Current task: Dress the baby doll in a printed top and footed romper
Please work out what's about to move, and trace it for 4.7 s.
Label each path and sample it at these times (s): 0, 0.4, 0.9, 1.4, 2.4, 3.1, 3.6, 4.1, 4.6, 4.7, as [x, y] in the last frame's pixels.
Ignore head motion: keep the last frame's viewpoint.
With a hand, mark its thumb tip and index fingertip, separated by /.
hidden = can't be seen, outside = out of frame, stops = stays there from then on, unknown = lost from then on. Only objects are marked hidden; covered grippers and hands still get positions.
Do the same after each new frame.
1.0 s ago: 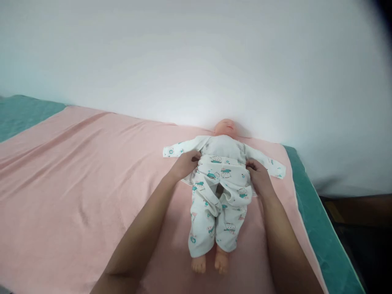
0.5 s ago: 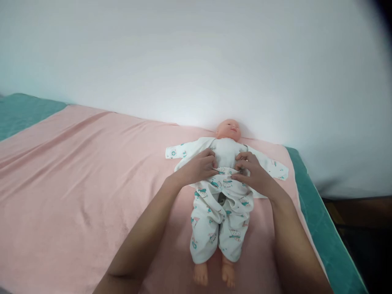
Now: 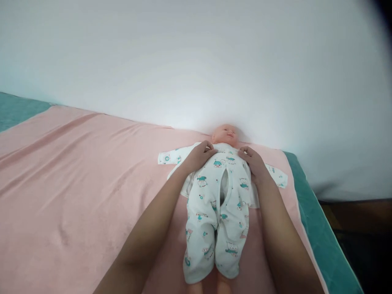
left hand: [216, 149]/[213, 151] [199, 171]/[201, 169] [200, 166]/[201, 170] [208, 173]/[212, 167] [205, 164]/[204, 160] [209, 206]/[215, 190] [211, 203]/[216, 192] [208, 197]/[209, 189] [180, 216]/[189, 214] [180, 217]/[190, 215]
right hand: [239, 151]/[242, 153] [242, 167]/[244, 170] [242, 175]/[239, 173] [242, 170]/[237, 165] [241, 172]/[240, 166] [243, 189]/[240, 172] [233, 201]/[233, 186] [254, 225]/[243, 209] [261, 229]/[250, 225] [263, 231]/[250, 226]

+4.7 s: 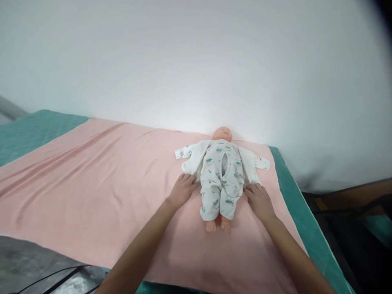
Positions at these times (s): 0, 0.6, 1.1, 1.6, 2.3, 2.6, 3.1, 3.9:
white printed romper pants: [221, 178] [222, 178] [221, 183] [222, 186] [223, 184] [222, 187] stops
white printed baby top: [222, 155] [222, 155] [222, 155] [222, 155] [222, 155] [222, 155] [222, 155] [221, 164]
left hand: [194, 185]/[201, 186] [205, 219]/[207, 212] [194, 229]/[200, 225] [209, 226]/[214, 221] [227, 216]/[230, 216] [220, 228]/[224, 233] [193, 221]/[195, 220] [195, 164]/[192, 161]
right hand: [252, 194]/[243, 193] [221, 221]/[216, 217] [219, 231]/[215, 232] [234, 222]/[234, 211] [247, 225]/[238, 220] [251, 238]/[249, 237] [249, 239]/[246, 239] [252, 175]/[254, 176]

